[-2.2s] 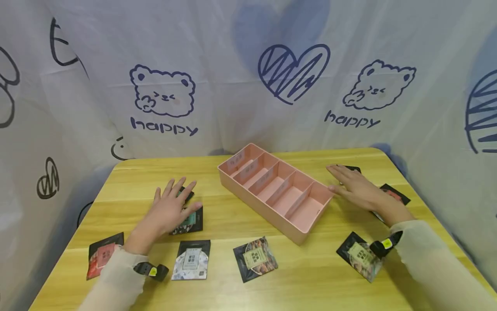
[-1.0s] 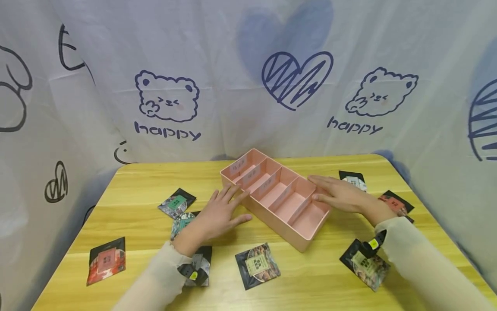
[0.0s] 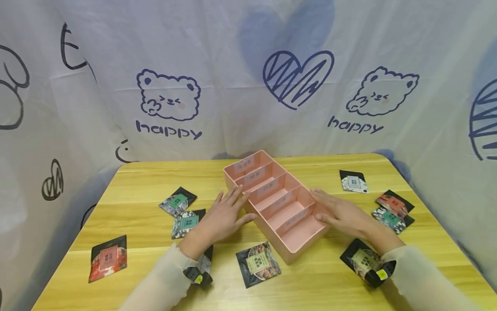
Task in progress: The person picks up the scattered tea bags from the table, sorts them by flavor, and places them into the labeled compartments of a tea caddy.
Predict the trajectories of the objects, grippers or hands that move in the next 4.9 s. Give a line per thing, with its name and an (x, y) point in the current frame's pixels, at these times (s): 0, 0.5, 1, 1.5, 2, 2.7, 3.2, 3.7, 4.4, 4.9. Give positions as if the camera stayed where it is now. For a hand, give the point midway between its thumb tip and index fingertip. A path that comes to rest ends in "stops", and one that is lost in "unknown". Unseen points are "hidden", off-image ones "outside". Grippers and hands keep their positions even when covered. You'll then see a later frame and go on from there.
pink divided tea caddy: (276, 202) (275, 205) (273, 205) (267, 207) stops
black tea bag with yellow label: (259, 263) (259, 263) (259, 263) (259, 263) (259, 263) (259, 263) (259, 263) (259, 263) (259, 263) (221, 272)
left hand: (251, 200) (249, 197) (245, 192) (241, 189) (239, 198) (238, 201) (238, 203) (232, 208) (229, 229) (227, 253)
right hand: (308, 201) (307, 211) (303, 217) (297, 226) (290, 216) (284, 204) unknown

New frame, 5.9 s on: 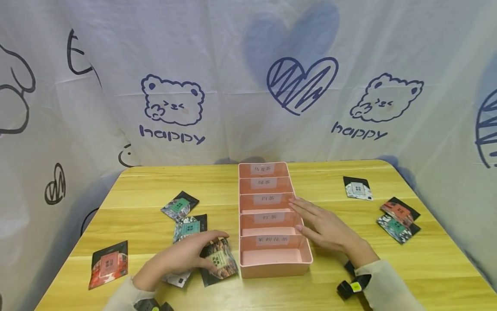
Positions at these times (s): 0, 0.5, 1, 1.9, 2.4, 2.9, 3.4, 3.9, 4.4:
black tea bag with yellow label: (218, 260) (216, 237) (212, 225) (221, 195) (229, 181) (237, 175) (244, 169) (248, 164) (250, 164)
left hand: (224, 246) (216, 224) (212, 212) (216, 179) (224, 168) (233, 162) (239, 158) (244, 156) (247, 156)

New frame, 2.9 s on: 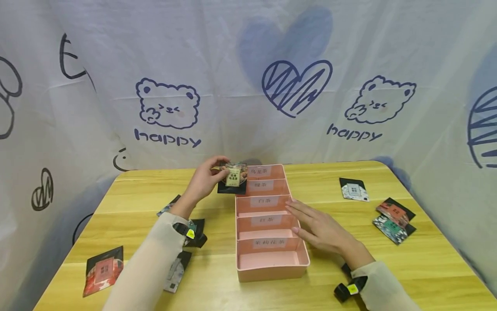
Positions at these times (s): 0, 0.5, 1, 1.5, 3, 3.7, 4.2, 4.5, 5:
black tea bag with yellow label: (233, 178) (240, 171) (244, 167) (246, 166) (252, 176) stops
left hand: (229, 165) (235, 160) (240, 159) (243, 158) (248, 171) (233, 173) (220, 182) (210, 189) (193, 197)

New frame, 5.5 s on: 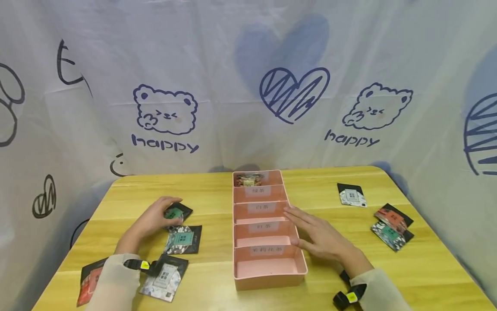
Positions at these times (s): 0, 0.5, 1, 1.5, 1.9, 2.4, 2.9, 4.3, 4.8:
black tea bag with green label: (175, 215) (173, 215) (172, 218) (174, 216) (173, 206) (178, 198) (196, 187) (245, 178) (253, 183)
left hand: (184, 207) (178, 209) (172, 212) (176, 208) (174, 197) (179, 192) (195, 180) (243, 168) (251, 173)

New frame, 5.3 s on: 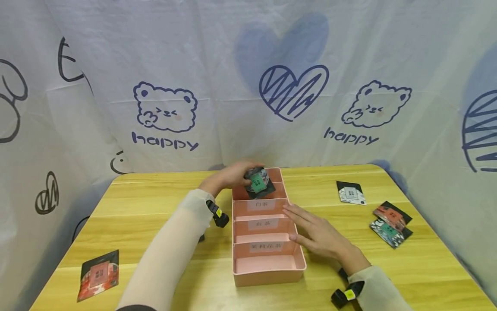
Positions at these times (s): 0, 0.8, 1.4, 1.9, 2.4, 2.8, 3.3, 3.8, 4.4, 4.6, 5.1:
black tea bag with green label: (258, 182) (265, 192) stops
left hand: (256, 173) (263, 184) (255, 182) (235, 186) (220, 193) (208, 203) (193, 219) (188, 225) (184, 226) (183, 226) (182, 220)

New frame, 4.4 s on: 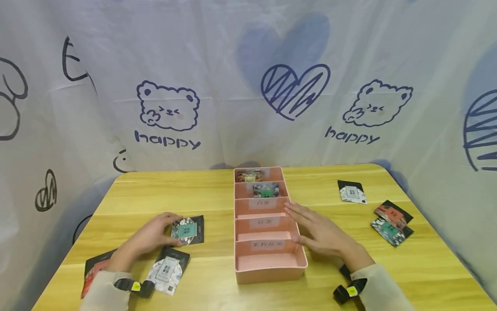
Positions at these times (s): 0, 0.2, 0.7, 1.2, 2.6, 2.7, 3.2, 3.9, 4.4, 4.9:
black floral tea bag with teal label: (187, 231) (187, 229) (186, 225) (187, 218) (197, 210) (199, 208) (218, 206) (246, 219) (253, 230) (257, 238)
left hand: (185, 225) (185, 225) (184, 218) (184, 210) (192, 199) (195, 196) (214, 191) (242, 203) (251, 211) (257, 218)

